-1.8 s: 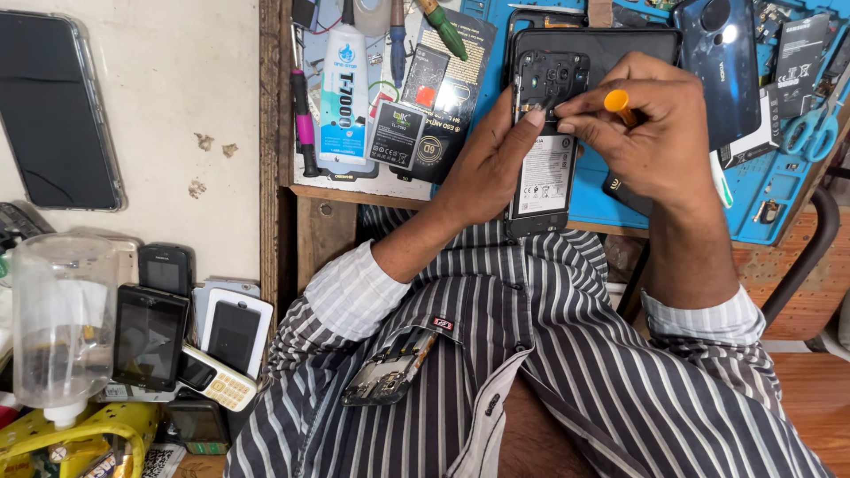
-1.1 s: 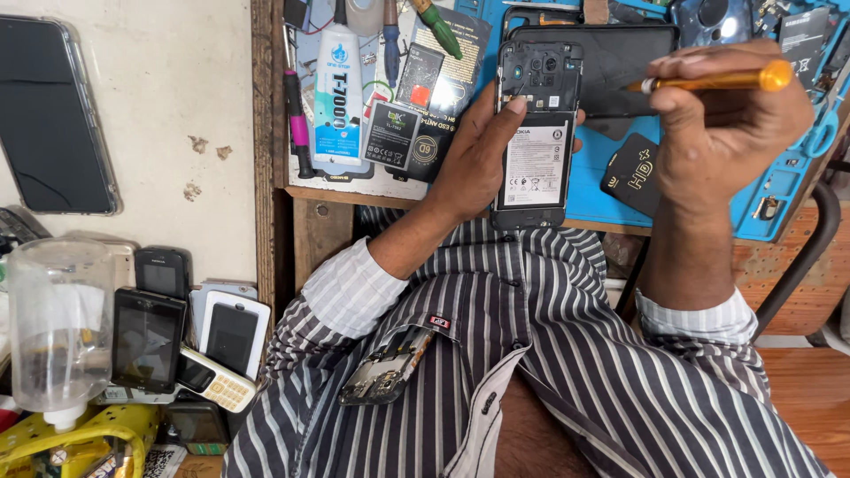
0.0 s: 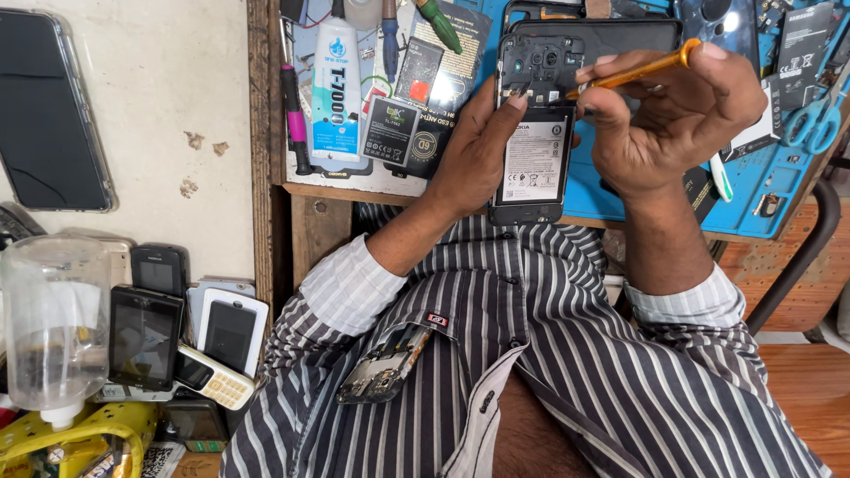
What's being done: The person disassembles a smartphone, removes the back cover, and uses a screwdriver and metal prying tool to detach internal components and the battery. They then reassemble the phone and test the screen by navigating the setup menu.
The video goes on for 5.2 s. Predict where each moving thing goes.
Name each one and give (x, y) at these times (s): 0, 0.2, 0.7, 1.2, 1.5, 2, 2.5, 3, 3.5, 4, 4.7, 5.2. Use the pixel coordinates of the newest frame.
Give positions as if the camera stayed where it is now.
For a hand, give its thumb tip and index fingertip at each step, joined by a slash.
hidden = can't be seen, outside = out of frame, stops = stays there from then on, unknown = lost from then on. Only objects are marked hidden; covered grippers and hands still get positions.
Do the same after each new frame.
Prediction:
black smartphone without back cover: (535, 129) (535, 128) (512, 98) (516, 107) (519, 101) (521, 99) (522, 94) (532, 98) (490, 57) (490, 32) (632, 14) (626, 5)
orange precision screwdriver: (634, 73) (631, 76) (625, 57) (605, 74) (603, 67) (610, 65) (631, 64) (637, 71) (589, 87) (540, 124) (594, 138) (594, 138)
left hand: (518, 99)/(544, 76) (520, 94)/(544, 71) (496, 45)/(518, 23) (506, 54)/(533, 21) (511, 54)/(540, 21) (522, 70)/(538, 31) (523, 69)/(540, 21) (532, 64)/(550, 9) outside outside (619, 68)/outside (654, 90)/outside
right hand: (580, 101)/(692, 57) (574, 100)/(694, 52) (538, 95)/(656, 42) (544, 106)/(667, 44) (560, 103)/(672, 40) (568, 89)/(692, 33) (580, 84)/(702, 46) (586, 83)/(720, 43) (579, 125)/(602, 64) (548, 140)/(562, 112) (600, 132)/(656, 70) (716, 51)/(705, 29)

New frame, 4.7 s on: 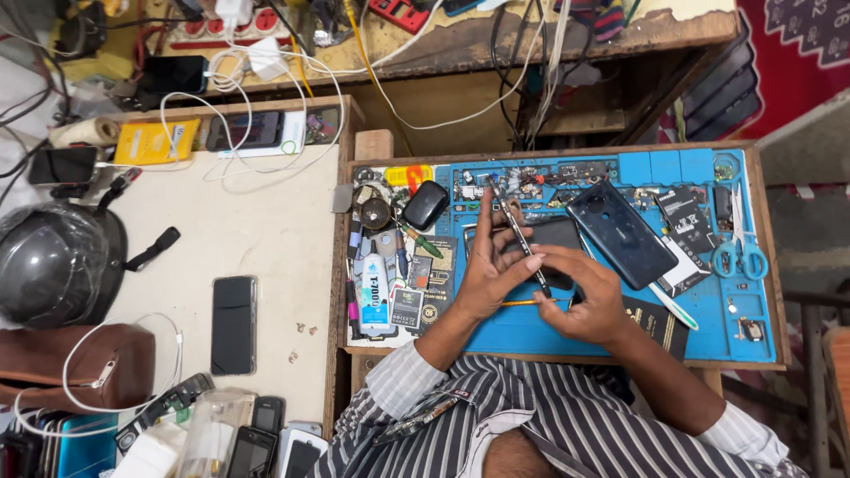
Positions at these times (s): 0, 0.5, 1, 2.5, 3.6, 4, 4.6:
black smartphone without back cover: (522, 239) (525, 236) (538, 235) (553, 250) (538, 244) stops
left hand: (531, 262)/(489, 197) (558, 270)/(501, 200) (551, 262)/(505, 209) (497, 264)/(516, 229) (468, 252)/(501, 226) stops
right hand: (532, 296)/(536, 258) (583, 245)/(576, 237) (571, 245)/(562, 226) (563, 254)/(581, 248) (548, 282)/(567, 231) (529, 288)/(565, 229) (555, 285)/(568, 231)

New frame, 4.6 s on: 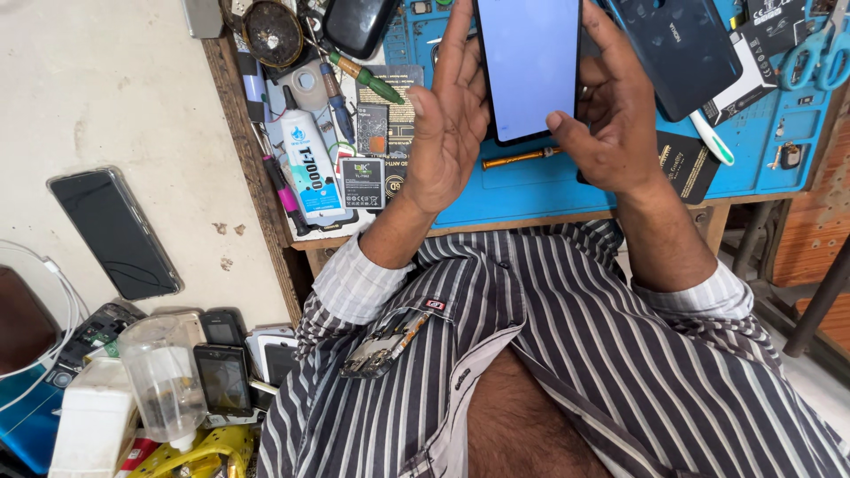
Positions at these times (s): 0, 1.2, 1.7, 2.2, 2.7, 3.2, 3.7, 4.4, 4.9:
left hand: (410, 105)/(459, 14) (496, 110)/(460, 10) (496, 119)/(457, 22) (495, 121)/(458, 20) (507, 124)/(472, 18) (503, 124)/(464, 14) (501, 128)/(463, 21) (513, 114)/(461, 13) (504, 109)/(460, 20)
right hand: (553, 110)/(589, 9) (531, 125)/(594, 15) (531, 123)/(591, 11) (571, 105)/(593, 15) (599, 66)/(592, 31) (577, 88)/(595, 26) (573, 99)/(593, 29) (565, 103)/(578, 31) (560, 105)/(573, 34)

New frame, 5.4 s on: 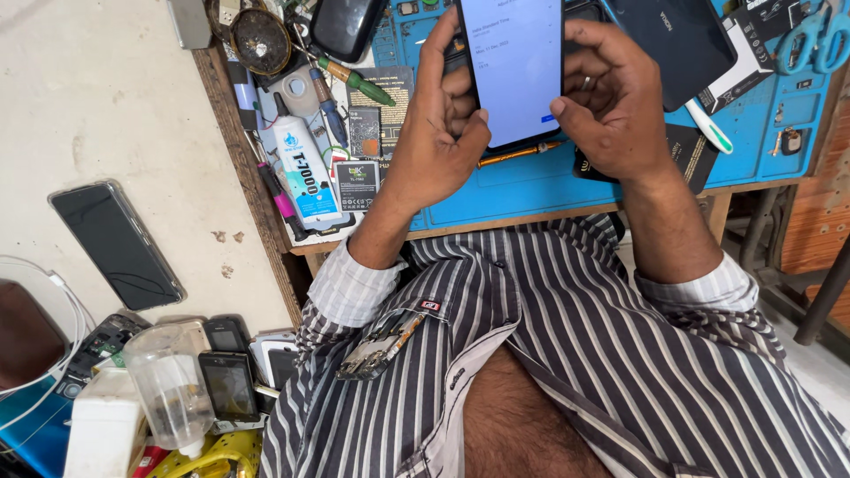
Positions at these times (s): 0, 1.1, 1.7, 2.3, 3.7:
left hand: (486, 109)/(443, 18) (485, 106)/(438, 13) (484, 107)/(434, 16) (494, 106)/(441, 14) (463, 87)/(449, 8)
right hand: (550, 95)/(562, 32) (561, 107)/(563, 22) (558, 104)/(564, 21) (555, 97)/(562, 36) (531, 122)/(549, 10)

